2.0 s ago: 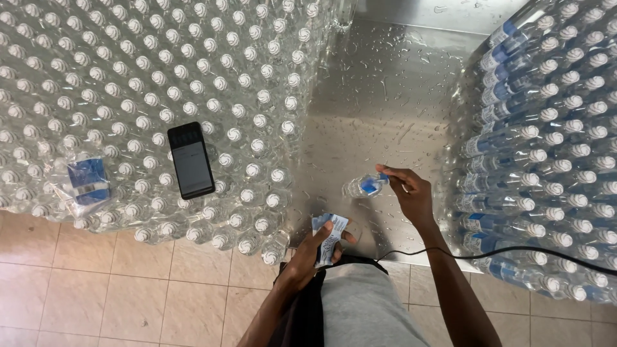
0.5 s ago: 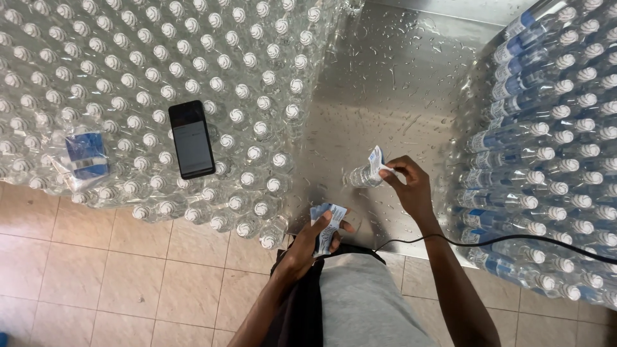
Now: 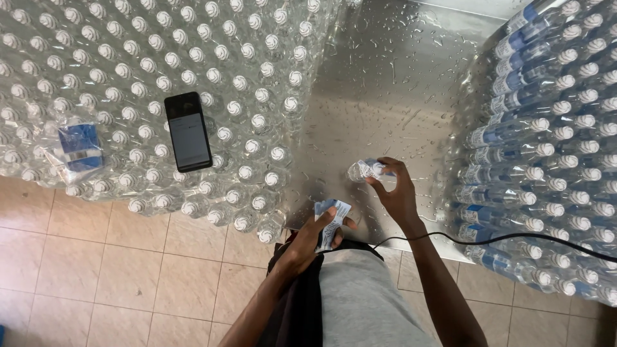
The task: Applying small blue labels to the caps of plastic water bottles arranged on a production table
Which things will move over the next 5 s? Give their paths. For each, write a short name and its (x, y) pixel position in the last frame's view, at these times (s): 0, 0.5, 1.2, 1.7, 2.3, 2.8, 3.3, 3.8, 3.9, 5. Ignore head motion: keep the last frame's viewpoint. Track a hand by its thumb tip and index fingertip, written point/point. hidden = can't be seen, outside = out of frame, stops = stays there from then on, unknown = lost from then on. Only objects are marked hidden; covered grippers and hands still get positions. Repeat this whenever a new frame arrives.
stack of blue labels: (331, 223) (322, 221) (316, 223) (329, 219) (327, 214) (324, 217) (322, 217) (322, 208) (322, 209) (314, 219)
clear water bottle: (365, 172) (362, 169) (364, 169) (368, 164) (514, 120) hidden hidden hidden hidden hidden
blue sleeve label: (377, 171) (364, 168) (356, 170) (361, 165) hidden hidden hidden hidden hidden hidden
clear water bottle: hidden hidden hidden hidden outside outside (359, 39) (353, 159) (351, 164) (351, 164)
left hand: (334, 200)/(354, 217) (323, 205)/(346, 215) (317, 206)/(337, 218) (332, 205)/(350, 206) (328, 199)/(344, 201) (320, 201)/(337, 202) (320, 201)/(339, 202) (322, 191)/(345, 195) (320, 190)/(346, 195) (314, 203)/(333, 210)
right hand: (367, 177)/(383, 171) (355, 181)/(386, 145) (340, 175)/(362, 159) (360, 173)/(387, 155) (504, 120)/(529, 94) outside (366, 38)/(366, 6) (352, 175)/(352, 143) (350, 173)/(353, 143) (366, 158)/(363, 153)

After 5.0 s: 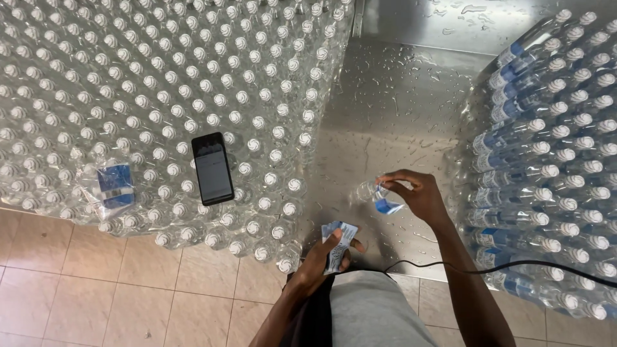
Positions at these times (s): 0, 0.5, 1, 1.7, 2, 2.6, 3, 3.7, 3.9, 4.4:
stack of blue labels: (338, 244) (338, 244) (342, 242) (329, 249) (331, 250) (347, 240) (341, 241) (331, 245) (327, 247) (325, 247)
clear water bottle: (367, 193) (367, 193) (372, 190) (374, 190) (376, 191) (392, 161) (514, 110) hidden hidden hidden
blue sleeve label: (387, 200) (379, 189) (377, 186) (367, 192) (368, 193) (387, 163) hidden hidden hidden hidden
clear water bottle: (303, 147) (303, 147) (303, 147) (303, 147) (303, 147) (303, 147) (303, 147) (304, 155) (310, 159) (341, 200)
left hand: (338, 228)/(356, 234) (339, 228)/(358, 228) (343, 227)/(358, 231) (328, 232)/(350, 244) (330, 232)/(351, 240) (349, 226)/(365, 227) (340, 225)/(353, 225) (328, 232)/(349, 228) (324, 234)/(344, 232) (321, 223)/(347, 242)
right hand: (384, 184)/(380, 179) (393, 184)/(386, 173) (372, 200)/(384, 176) (359, 204)/(374, 177) (361, 204)/(377, 175) (392, 168)/(394, 149) (502, 111)/(524, 85) (299, 158)/(301, 137) (311, 170)/(312, 150) (346, 208)/(351, 185)

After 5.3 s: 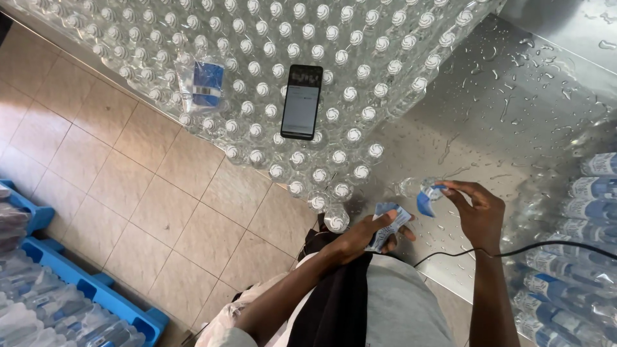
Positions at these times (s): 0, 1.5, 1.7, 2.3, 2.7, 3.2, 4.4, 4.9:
stack of blue labels: (389, 224) (396, 225) (392, 225) (388, 229) (387, 229) (403, 230) (412, 217) (408, 220)
clear water bottle: (413, 189) (424, 186) (420, 186) (424, 186) (424, 186) (436, 182) hidden hidden
blue sleeve label: (429, 199) (423, 186) (415, 186) (412, 186) (412, 186) (425, 181) hidden hidden
clear water bottle: (406, 100) (406, 100) (406, 100) (406, 100) (406, 100) (406, 100) (406, 100) (414, 110)
left hand: (398, 206)/(412, 229) (406, 206)/(421, 232) (402, 206)/(418, 232) (398, 211)/(413, 234) (397, 211)/(412, 234) (413, 217)/(427, 226) (419, 203)/(427, 213) (412, 207)/(425, 212)
right hand: (443, 189)/(445, 185) (422, 201)/(448, 174) (416, 198)/(441, 171) (407, 195)/(424, 178) (406, 196)/(424, 177) (421, 194)/(440, 178) (523, 71)/(537, 47) (401, 115)/(418, 91)

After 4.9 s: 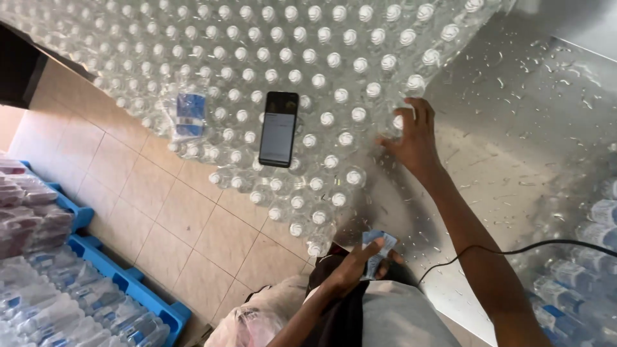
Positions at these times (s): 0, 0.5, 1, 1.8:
stack of blue labels: (377, 251) (358, 258) (325, 250) (248, 168)
clear water bottle: (390, 133) (398, 196) (396, 218) (390, 220)
left hand: (379, 239)/(398, 242) (365, 247)/(373, 259) (335, 235)/(345, 266) (253, 173)/(258, 152)
right hand: (374, 140)/(394, 113) (393, 207)/(408, 184) (385, 229)/(416, 202) (395, 236)/(433, 208)

